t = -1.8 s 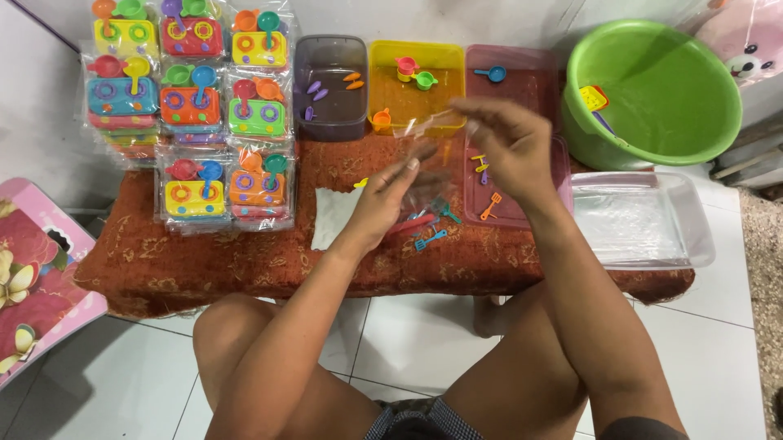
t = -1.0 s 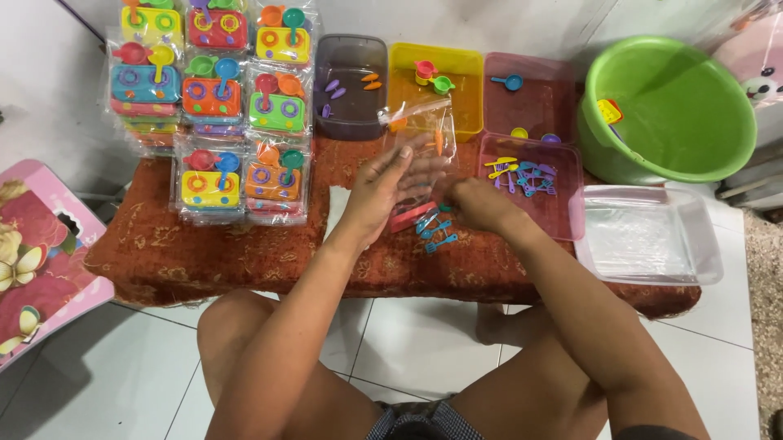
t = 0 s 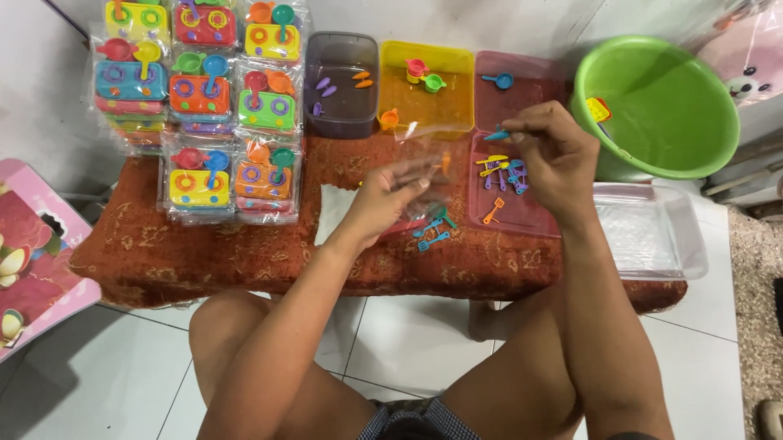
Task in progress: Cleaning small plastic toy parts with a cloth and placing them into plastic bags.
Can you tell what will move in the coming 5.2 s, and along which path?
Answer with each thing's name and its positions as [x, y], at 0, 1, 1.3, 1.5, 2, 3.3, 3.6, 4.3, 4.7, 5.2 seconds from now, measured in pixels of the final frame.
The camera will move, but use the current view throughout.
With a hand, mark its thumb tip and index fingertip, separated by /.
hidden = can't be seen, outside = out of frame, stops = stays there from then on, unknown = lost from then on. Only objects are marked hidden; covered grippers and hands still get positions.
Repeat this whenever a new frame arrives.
clear plastic bag: [426, 171] [439, 180] [440, 168] [436, 182] [467, 164] [490, 145] [491, 114] [464, 96] [452, 93] [482, 102]
red toy stove: [401, 226] [425, 231] [432, 220] [433, 228] [441, 212] [420, 188] [431, 172] [431, 166] stops
orange toy carrot: [445, 161] [464, 176] [470, 172] [475, 169] [486, 162] hidden [449, 172] [446, 161] [447, 164] [449, 168]
small blue toy vegetable: [497, 136] [454, 166] [444, 161] [445, 164] [472, 149] hidden [440, 166] [434, 160] [437, 160] [442, 159]
left hand: [433, 186]/[437, 159] [449, 188]/[452, 154] [441, 182]/[433, 136] [444, 185]/[438, 151] [444, 229]/[456, 200] [432, 204]/[451, 166] [429, 189]/[431, 163] [422, 165]/[431, 152] [420, 164]/[429, 152] [425, 164]/[435, 147]
right hand: [511, 136]/[504, 130] [482, 145]/[504, 94] [456, 156]/[443, 146] [455, 155]/[446, 148] [489, 136]/[473, 127] [464, 167]/[467, 153] [461, 169]/[462, 153] [454, 167]/[457, 150] [445, 166]/[457, 154] [444, 169]/[456, 153]

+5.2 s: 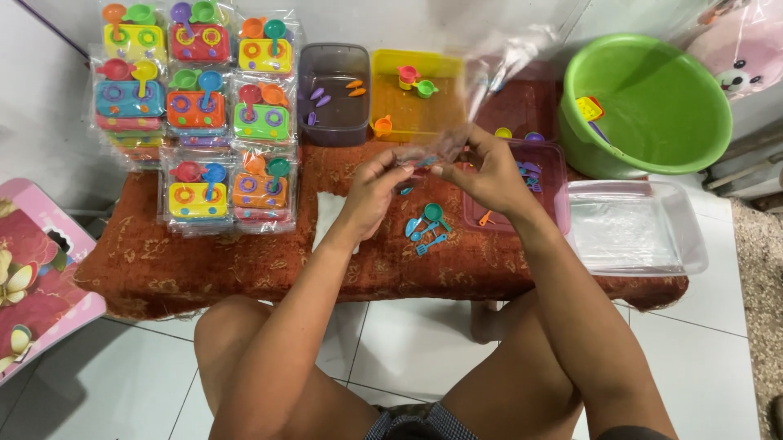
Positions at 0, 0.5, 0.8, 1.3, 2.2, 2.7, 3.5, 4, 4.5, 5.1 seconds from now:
clear plastic bag: [465, 104] [460, 98] [441, 93] [471, 93] [439, 90] [443, 92] [474, 89] [465, 89] [461, 89] [457, 91]
right hand: [431, 171]/[442, 154] [433, 185]/[439, 168] [441, 164]/[445, 156] [448, 162]/[450, 165] [426, 172]/[435, 145] [444, 157]/[447, 154] [445, 152]/[442, 159] [441, 155]/[443, 153] [435, 156]/[447, 127] [431, 152]/[438, 155]

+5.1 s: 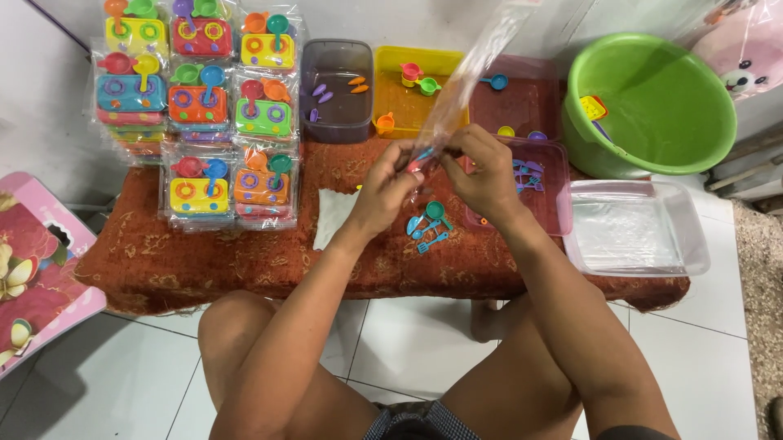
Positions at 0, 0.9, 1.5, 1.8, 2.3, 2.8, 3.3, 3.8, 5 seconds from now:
clear plastic bag: [462, 88] [498, 149] [492, 151] [456, 114] [457, 110] [386, 82] [382, 89] [418, 127] [413, 174]
red toy stove: [420, 161] [414, 141] [411, 141] [410, 147] [423, 166] [388, 146] [392, 159] [409, 192] [391, 230]
orange toy carrot: hidden hidden hidden hidden [433, 187] [397, 162] [401, 172] [412, 204] hidden
small blue toy vegetable: [425, 154] hidden hidden hidden [430, 167] [394, 146] [395, 154] [411, 190] hidden
pair of blue toy vegetables: [405, 183] [405, 183] [405, 183] [405, 183] [405, 183] [405, 183] [420, 158] [437, 132] [463, 132]
left hand: [423, 175]/[428, 148] [419, 166]/[426, 150] [404, 160]/[416, 143] [390, 147]/[404, 131] [424, 183]/[412, 138] [389, 146]/[369, 125] [378, 136]/[377, 119] [401, 175]/[403, 159] [414, 173]/[419, 164]
right hand: [435, 149]/[442, 152] [434, 156]/[454, 153] [428, 166]/[438, 156] [426, 156]/[463, 124] [447, 141]/[453, 130] [432, 164]/[430, 160] [405, 199]/[397, 187] [484, 104]/[448, 124] [469, 153]/[470, 135]

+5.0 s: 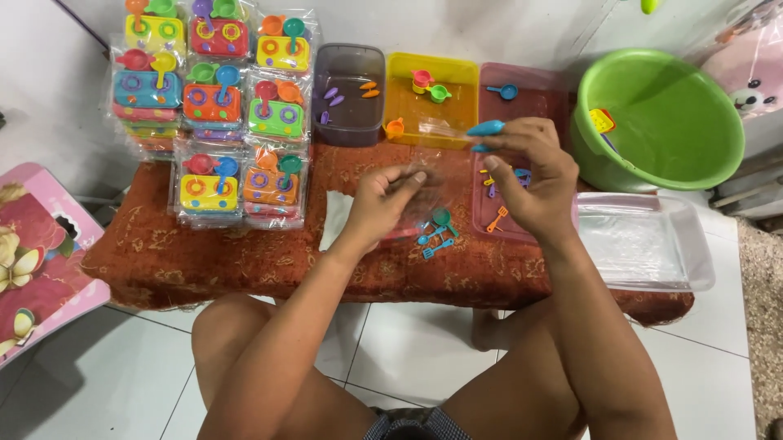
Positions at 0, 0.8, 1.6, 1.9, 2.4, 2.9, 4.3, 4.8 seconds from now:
clear plastic bag: [426, 177] [430, 202] [438, 171] [479, 153] [487, 143] [477, 134] [466, 126] [460, 126]
red toy stove: [401, 232] [420, 242] [429, 214] [438, 217] [450, 215] [438, 207] stops
pair of blue toy vegetables: [485, 136] [445, 167] [448, 162] [486, 148] [471, 167] [448, 187] [449, 200] [447, 207]
left hand: [425, 176]/[431, 168] [444, 185]/[453, 181] [447, 189]/[435, 133] [436, 224]/[447, 202] [447, 216]/[460, 200] [423, 212]/[440, 198] [427, 201]/[456, 177] [429, 197]/[448, 177]
right hand: [483, 157]/[484, 140] [445, 186]/[451, 176] [452, 157]/[446, 141] [492, 141]/[486, 125] [496, 139]/[488, 114] [457, 168]/[457, 154] [452, 181]/[447, 166] [451, 176]/[452, 162]

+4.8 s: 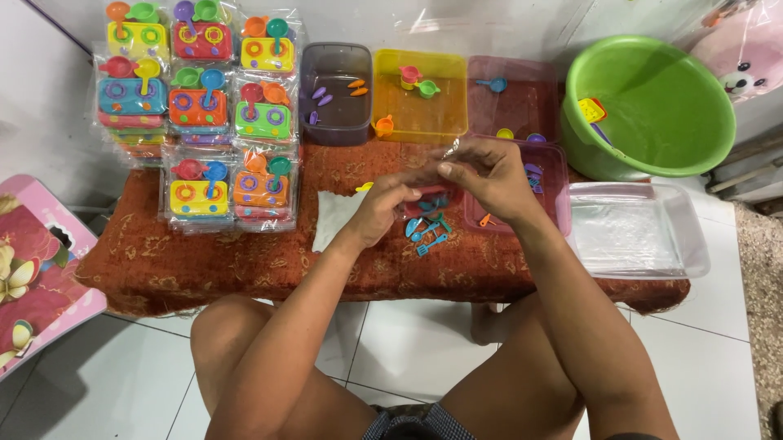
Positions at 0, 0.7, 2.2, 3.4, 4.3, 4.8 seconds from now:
clear plastic bag: [447, 122] [386, 129] [375, 135] [459, 204] [463, 201] [465, 201]
red toy stove: [427, 199] [380, 182] [380, 205] [421, 255] [437, 252] [452, 244]
pair of blue toy vegetables: [432, 203] [380, 188] [382, 206] [418, 259] hidden hidden
bunch of blue toy utensils: [425, 233] [425, 233] [416, 242] [510, 156] [475, 194] [478, 191]
left hand: [418, 194]/[438, 173] [368, 136]/[386, 128] [364, 146]/[380, 133] [448, 211]/[456, 208] [451, 220]/[456, 225] [461, 214]/[468, 214]
right hand: [439, 172]/[439, 158] [431, 189]/[433, 180] [432, 241]/[426, 230] [516, 158]/[526, 142] [482, 174]/[480, 160] [470, 168]/[464, 161]

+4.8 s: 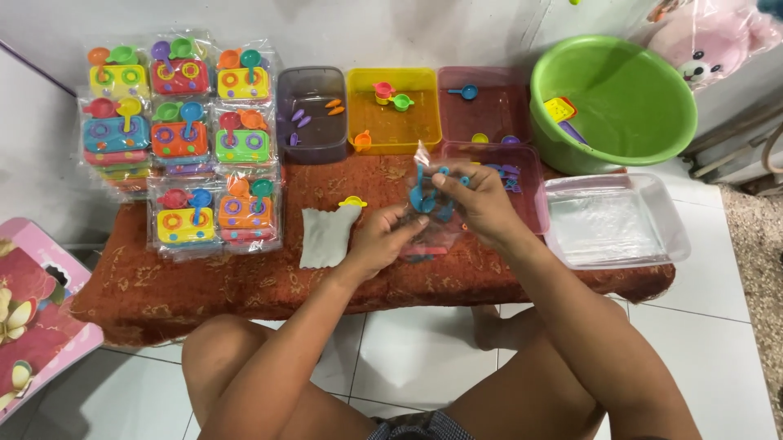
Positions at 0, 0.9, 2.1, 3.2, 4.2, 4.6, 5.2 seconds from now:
clear plastic bag: [432, 208] [422, 156] [415, 133] [347, 148] [391, 185] [428, 203] [429, 190]
red toy stove: [423, 251] [411, 221] [413, 206] [380, 202] [379, 263] [402, 279] [413, 221]
bunch of blue toy utensils: [432, 198] [414, 210] [415, 209] [382, 200] [376, 243] [405, 260] hidden
dark green toy pan: [402, 211] [402, 211] [402, 211] [402, 211] [444, 117] [463, 119] [440, 145]
left hand: [429, 221]/[436, 220] [417, 233]/[422, 214] [411, 224]/[414, 181] [375, 172]/[367, 150] [396, 221]/[413, 218] [423, 245]/[437, 245] [427, 229]/[427, 225]
right hand: [432, 176]/[427, 170] [444, 183]/[430, 144] [432, 163]/[429, 157] [407, 137]/[399, 134] [459, 126]/[444, 106] [454, 147]/[468, 108] [432, 161]/[447, 145]

